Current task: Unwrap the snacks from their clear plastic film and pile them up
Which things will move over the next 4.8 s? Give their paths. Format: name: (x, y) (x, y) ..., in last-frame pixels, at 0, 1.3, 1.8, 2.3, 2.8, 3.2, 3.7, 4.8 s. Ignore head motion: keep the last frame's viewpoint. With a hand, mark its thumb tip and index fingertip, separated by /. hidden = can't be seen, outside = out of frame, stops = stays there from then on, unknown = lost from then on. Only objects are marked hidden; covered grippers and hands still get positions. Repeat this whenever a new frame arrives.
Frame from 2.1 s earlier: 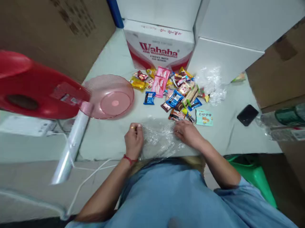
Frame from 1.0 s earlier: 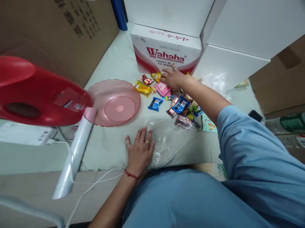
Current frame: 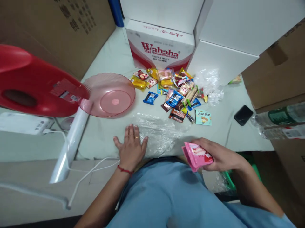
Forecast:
pink snack packets: (197, 156) (156, 132) (159, 133) (159, 133) (159, 133) (159, 133) (159, 133) (162, 129)
clear plastic film: (160, 134) (160, 134) (162, 135) (163, 138) (161, 134) (165, 132) (165, 131) (171, 134)
left hand: (145, 137)/(138, 124) (148, 146)/(138, 128) (142, 158)/(153, 143) (142, 148)/(145, 147) (143, 135)/(143, 139) (149, 127)/(143, 120) (146, 123)/(146, 128) (161, 137)/(163, 125)
right hand: (200, 171)/(186, 150) (163, 137)/(154, 122) (182, 138)/(180, 136) (184, 142)/(183, 144) (177, 127)/(175, 126) (160, 122)/(158, 120) (163, 121)/(159, 121) (183, 136)/(183, 137)

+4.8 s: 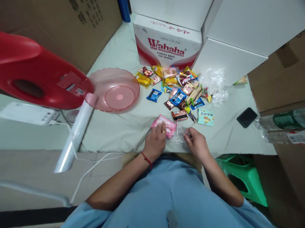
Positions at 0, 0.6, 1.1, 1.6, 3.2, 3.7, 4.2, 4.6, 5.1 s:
pink snack packets: (165, 126) (156, 128) (158, 117) (169, 124) (243, 78) stops
clear plastic film: (173, 132) (158, 128) (159, 117) (168, 125) (243, 78) stops
clear plastic film: (219, 98) (219, 98) (219, 98) (219, 98) (219, 98) (213, 105) (181, 116) (186, 118) (184, 118)
left hand: (163, 134)/(165, 123) (156, 139)/(161, 130) (142, 135)/(141, 122) (165, 128)/(165, 118) (154, 136)/(159, 129) (159, 129)/(161, 127) (172, 116)/(169, 118) (183, 119)/(180, 120) (176, 111)/(173, 117)
right hand: (184, 135)/(184, 136) (160, 124)/(154, 124) (162, 132)/(152, 126) (176, 122)/(173, 110) (252, 80)/(244, 85) (217, 102)/(217, 105) (191, 114)/(193, 114) (193, 116)/(192, 115) (200, 110)/(198, 115)

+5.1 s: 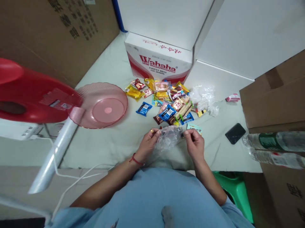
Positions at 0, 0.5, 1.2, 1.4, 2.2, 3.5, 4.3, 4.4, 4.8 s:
clear plastic film: (169, 138) (160, 135) (146, 129) (144, 132) (145, 137) (153, 143) (161, 149) (158, 148) (158, 148)
left hand: (162, 131)/(160, 135) (148, 126)/(147, 132) (151, 141)/(146, 137) (144, 137)/(147, 139) (138, 144)/(137, 142) (131, 135)/(133, 139) (141, 145)/(140, 131) stops
right hand: (185, 132)/(184, 136) (174, 135)/(175, 137) (155, 154)/(153, 154) (156, 155)/(153, 155) (169, 138)/(170, 138) (170, 128)/(169, 134) (187, 143)/(186, 148) (194, 130)/(193, 131) (186, 112)/(183, 112)

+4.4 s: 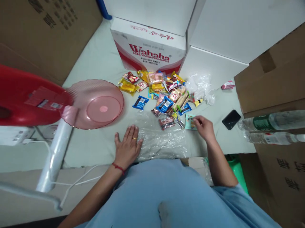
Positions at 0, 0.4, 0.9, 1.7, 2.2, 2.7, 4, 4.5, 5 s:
clear plastic film: (161, 141) (161, 141) (161, 141) (161, 141) (161, 141) (161, 141) (147, 129) (145, 133) (150, 136)
green-ended snack bars: (181, 100) (179, 102) (180, 105) (150, 137) (149, 137) (151, 140) (154, 137) (149, 136) (149, 137)
left hand: (140, 139)/(138, 126) (140, 139)/(139, 126) (139, 141)/(137, 129) (138, 145)/(134, 132) (138, 145)/(132, 133) (131, 150)/(125, 137) (134, 146)/(142, 139) (146, 142)/(151, 140) (133, 135)/(130, 135)
right hand: (192, 119)/(191, 120) (183, 102)/(180, 102) (183, 107)/(181, 103) (150, 135)/(152, 130) (153, 141)/(150, 131) (154, 145)/(151, 130) (154, 120)/(152, 113) (152, 138)/(149, 139) (154, 145)/(146, 141)

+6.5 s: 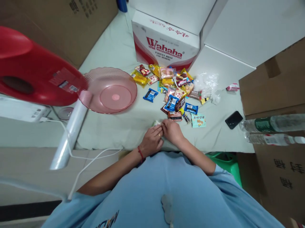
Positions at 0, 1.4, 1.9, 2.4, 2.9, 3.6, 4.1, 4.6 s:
clear plastic film: (159, 125) (229, 104) (231, 94) (233, 86) stops
green-ended snack bars: (159, 125) (229, 104) (231, 94) (233, 86) stops
clear plastic film: (215, 98) (215, 98) (215, 98) (215, 98) (181, 120) (169, 123) (174, 123) (169, 123)
left hand: (160, 138)/(167, 131) (171, 119)/(169, 118) (148, 134)/(147, 130) (148, 134)/(148, 130) (167, 130)/(164, 126) (169, 120)/(166, 122) (166, 118)/(162, 120) (165, 120)/(159, 117)
right hand: (163, 124)/(162, 126) (227, 106)/(231, 102) unknown

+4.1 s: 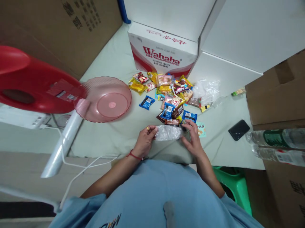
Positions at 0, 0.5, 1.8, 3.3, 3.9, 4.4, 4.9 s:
clear plastic film: (169, 133) (164, 134) (171, 132) (171, 138) (155, 138) (155, 134) (163, 138)
left hand: (159, 129)/(157, 130) (158, 131)/(154, 125) (162, 133)/(163, 133) (168, 144)/(167, 144) (143, 138)/(143, 139) (130, 127)/(126, 127) (147, 146)/(154, 145)
right hand: (179, 135)/(178, 128) (172, 130)/(172, 129) (178, 135)/(177, 125) (184, 134)/(185, 134) (170, 143)/(163, 139) (181, 134)/(180, 132) (178, 133)/(178, 133)

